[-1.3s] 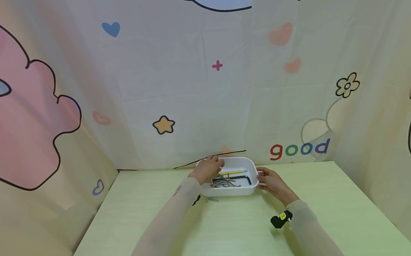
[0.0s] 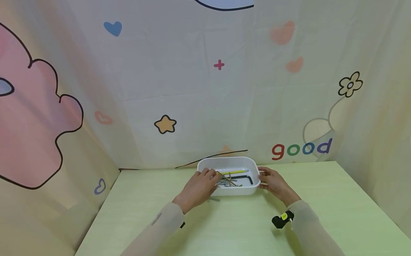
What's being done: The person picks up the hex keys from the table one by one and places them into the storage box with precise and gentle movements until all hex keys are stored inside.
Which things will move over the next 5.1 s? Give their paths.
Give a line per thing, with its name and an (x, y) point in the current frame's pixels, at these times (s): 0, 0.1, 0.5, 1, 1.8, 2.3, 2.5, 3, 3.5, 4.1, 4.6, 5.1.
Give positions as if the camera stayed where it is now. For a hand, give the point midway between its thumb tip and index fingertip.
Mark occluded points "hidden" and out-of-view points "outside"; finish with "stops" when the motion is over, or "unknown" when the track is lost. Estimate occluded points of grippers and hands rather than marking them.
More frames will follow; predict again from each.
small silver hex key: (214, 199) (214, 199) (214, 199) (214, 199) (213, 204) (213, 207) (213, 208) (213, 208) (212, 202) hidden hidden hidden
left hand: (220, 179) (219, 181) (218, 193) (216, 197) (213, 198) (211, 199) (211, 199) (212, 199) (211, 194) (210, 178) (214, 170) (219, 165)

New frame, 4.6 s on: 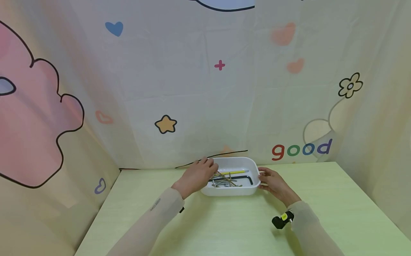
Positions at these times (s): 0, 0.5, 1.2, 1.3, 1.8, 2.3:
left hand: (215, 170) (219, 166) (224, 163) stops

